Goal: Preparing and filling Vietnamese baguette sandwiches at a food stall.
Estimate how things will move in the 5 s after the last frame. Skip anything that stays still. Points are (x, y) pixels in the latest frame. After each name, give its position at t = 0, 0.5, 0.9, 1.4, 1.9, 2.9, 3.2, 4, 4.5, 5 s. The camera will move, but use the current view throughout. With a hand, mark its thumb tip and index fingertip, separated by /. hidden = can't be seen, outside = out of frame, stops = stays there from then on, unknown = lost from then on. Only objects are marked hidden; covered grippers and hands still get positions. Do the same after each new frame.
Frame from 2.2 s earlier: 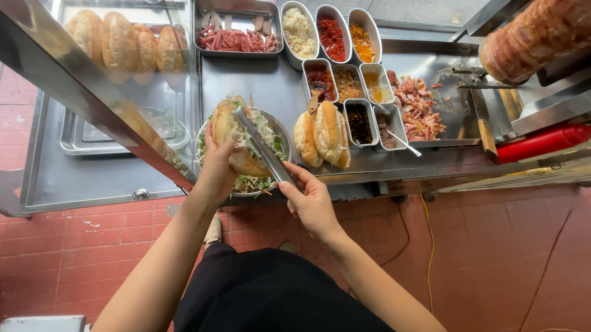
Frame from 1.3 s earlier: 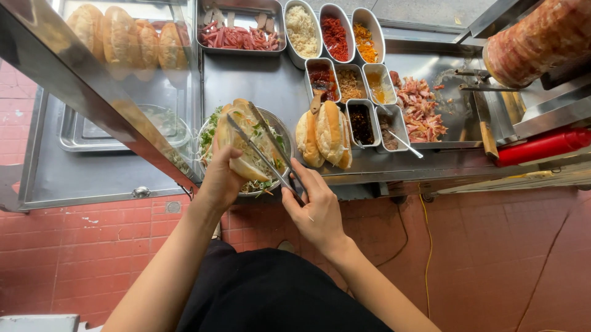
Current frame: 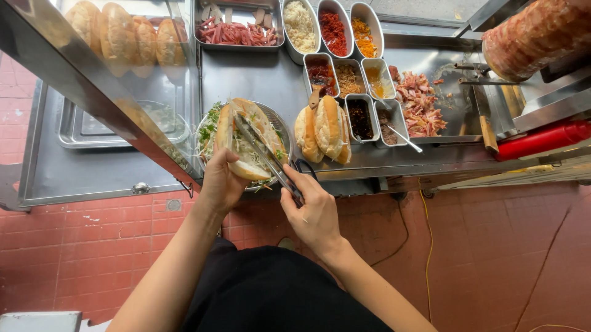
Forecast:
baguette sandwich with salad: (246, 139) (234, 136) (233, 130) (236, 129) (247, 140) (239, 154) (224, 170) (228, 190) (239, 185) (199, 191)
metal tongs: (269, 159) (261, 152) (263, 154) (262, 167) (263, 170) (263, 162) (277, 141) (257, 137) stops
filled baguette sandwich: (330, 126) (330, 126) (330, 126) (330, 126) (330, 126) (330, 126) (330, 126) (323, 126) (297, 154) (258, 177)
left hand: (236, 156)/(237, 122) (225, 155)/(236, 127) (218, 140)/(233, 120) (203, 129)/(234, 113) (219, 134)/(222, 109) (231, 148)/(246, 136) (192, 150)/(231, 147) (209, 180)/(231, 165) (212, 171)/(247, 166) (199, 184)/(200, 162)
right hand: (284, 189)/(287, 166) (284, 191)/(289, 162) (286, 200)/(290, 174) (285, 205)/(289, 178) (274, 196)/(277, 170) (277, 194)/(279, 168) (289, 180)/(297, 154) (316, 139)/(353, 130) (291, 176)/(301, 172) (297, 165)/(314, 153)

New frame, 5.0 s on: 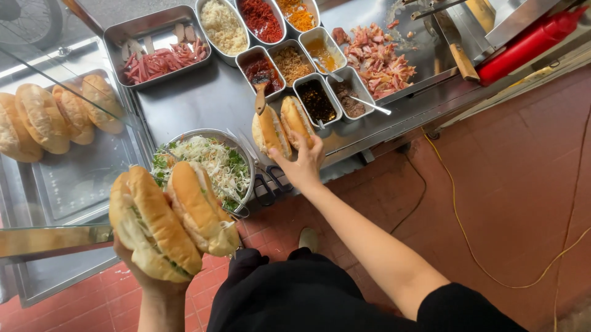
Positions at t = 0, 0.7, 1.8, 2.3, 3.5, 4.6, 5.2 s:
baguette sandwich with salad: (153, 226) (162, 237) (356, 227) outside outside outside outside
filled baguette sandwich: (201, 208) (213, 219) (421, 269) outside outside outside outside
filled baguette sandwich: (270, 132) (277, 130) (496, 281) outside outside outside outside
filled baguette sandwich: (296, 122) (306, 120) hidden hidden hidden outside outside
left hand: (144, 224)/(151, 189) (121, 241)/(158, 207) (335, 278)/(365, 275) outside outside outside outside
right hand: (272, 154)/(290, 135) (269, 155)/(293, 132) (485, 303)/(469, 270) outside outside outside outside

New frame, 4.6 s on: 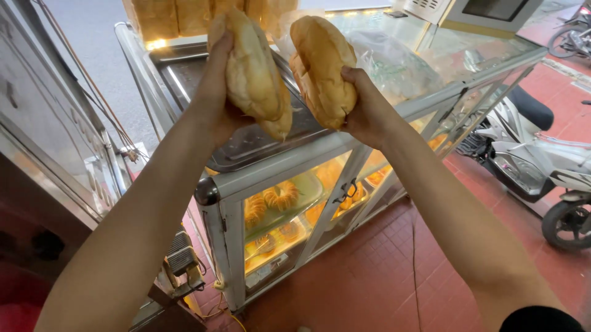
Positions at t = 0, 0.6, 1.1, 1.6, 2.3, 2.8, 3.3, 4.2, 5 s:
baguette sandwich with salad: (248, 66) (269, 73) (238, 76) (207, 113) (204, 123) (174, 126) (174, 126) hidden hidden
filled baguette sandwich: (275, 109) (283, 115) (255, 80) (248, 92) (241, 107) (218, 110) (218, 110) hidden hidden
filled baguette sandwich: (326, 69) (303, 64) (292, 48) (293, 85) (293, 85) (293, 85) (293, 85) hidden hidden
filled baguette sandwich: (303, 78) (291, 88) (282, 95) (266, 91) (266, 91) (266, 91) (266, 91) hidden hidden
left hand: (224, 31)/(264, 48) (254, 38)/(276, 59) (221, 43)/(252, 57) (214, 83)/(174, 74) (231, 110)/(219, 96) (169, 189)/(156, 175) outside outside unknown
right hand: (347, 68)/(320, 72) (323, 55)/(309, 58) (327, 31)/(288, 45) (265, 93)/(270, 90) (247, 133)/(245, 101) (229, 175)/(220, 147) outside outside unknown

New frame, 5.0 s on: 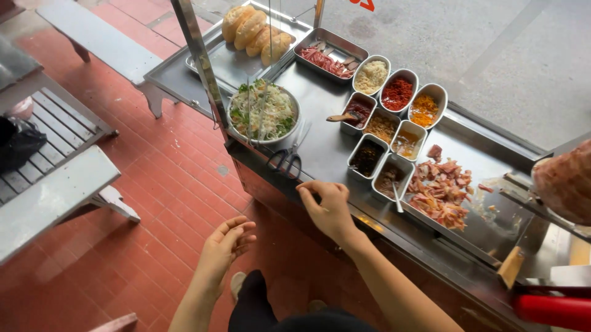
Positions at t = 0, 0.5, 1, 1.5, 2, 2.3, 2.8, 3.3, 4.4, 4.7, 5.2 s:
plain baguette roll: (250, 30) (250, 30) (250, 30) (250, 30) (259, 27) (220, 7) (199, 68) (238, 69) (307, 60) (303, 53) (289, 42)
dark-handled scissors: (289, 155) (289, 155) (289, 155) (289, 155) (289, 155) (289, 155) (314, 149) (304, 167) (266, 88) (275, 81) (270, 67)
left hand: (238, 230)/(245, 222) (186, 69)/(191, 65) (234, 38)/(239, 45) (266, 37)/(264, 49) (265, 41)/(267, 54) (218, 23)/(231, 31) (207, 73)/(216, 91) (250, 81)/(261, 94) (314, 70)/(325, 85) (309, 67)/(324, 83) (299, 64)/(313, 72)
right hand: (302, 191)/(300, 191) (276, 97)/(277, 98) (249, 40)/(248, 40) (265, 50)/(267, 54) (249, 73)/(253, 75) (284, 112)/(287, 113) (307, 153)/(315, 152) (292, 176)/(301, 180) (262, 93)/(255, 109) (276, 85)/(268, 104) (272, 74)/(263, 95)

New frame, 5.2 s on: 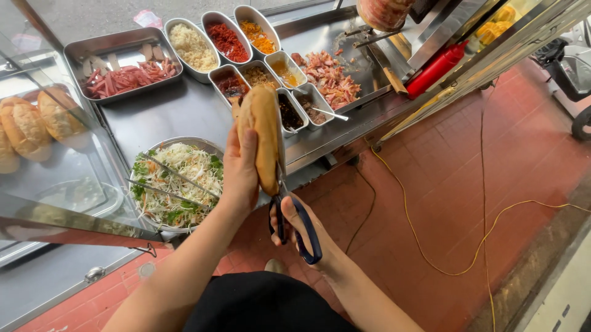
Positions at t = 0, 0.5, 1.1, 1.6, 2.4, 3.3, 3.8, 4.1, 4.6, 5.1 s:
metal tongs: (177, 186) (177, 186) (177, 186) (177, 186) (177, 186) (177, 186) (205, 154) (205, 152) (189, 133) (233, 161)
plain baguette roll: (261, 138) (254, 156) (220, 168) (213, 198) (246, 181) (257, 212) (213, 220) (203, 225) (198, 230) (198, 229)
dark-handled scissors: (284, 196) (287, 206) (287, 213) (274, 162) (255, 145) stops
left hand: (246, 130)/(248, 113) (225, 118)/(253, 127) (210, 134)/(226, 141) (181, 174)/(212, 169) (245, 186)/(243, 172) (250, 214)/(241, 182) (199, 221)/(199, 201) (189, 233)/(186, 199) (184, 238)/(184, 205) (186, 237)/(186, 203)
right hand: (290, 197)/(275, 213) (301, 215)/(276, 230) (290, 222)/(290, 240) (273, 171)/(288, 170) (248, 213)/(257, 165) (256, 197)/(261, 182) (232, 174)/(236, 168) (229, 176)/(233, 170) (208, 143)/(213, 127) (256, 172)/(253, 158)

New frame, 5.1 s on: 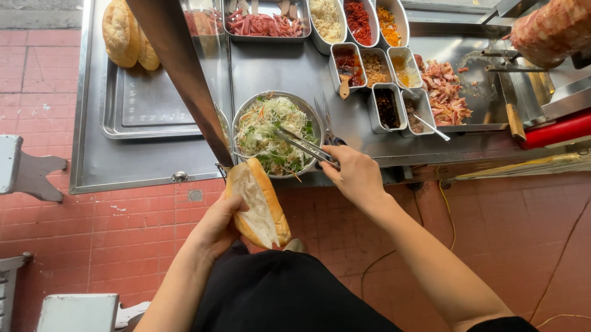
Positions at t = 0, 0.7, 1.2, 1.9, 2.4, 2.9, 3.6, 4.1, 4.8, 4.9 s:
metal tongs: (307, 148) (294, 163) (311, 154) (300, 155) (287, 151) (296, 149) (297, 153) (320, 142) (306, 165) (306, 167)
plain baguette roll: (258, 203) (256, 200) (258, 200) (258, 202) (259, 201) (259, 199) (268, 186) (271, 136) (282, 130) (281, 133)
clump of shredded salad: hidden hidden hidden hidden hidden hidden (284, 126) (301, 103) (285, 121) (283, 124)
left hand: (246, 207)/(251, 177) (244, 205)/(254, 179) (246, 203)/(257, 183) (248, 205)/(259, 185) (247, 201)/(259, 186) (251, 201)/(262, 187) (262, 181)/(273, 175) (273, 137)/(258, 116) (272, 140)/(270, 108) (269, 138)/(270, 111)
right hand: (322, 164)/(322, 150) (302, 180)/(300, 162) (314, 174)/(326, 154) (301, 177)/(308, 160) (290, 171)/(296, 153) (296, 169)/(309, 150) (302, 171)/(307, 153) (326, 162)/(330, 141) (310, 177)/(315, 154) (310, 178)/(314, 155)

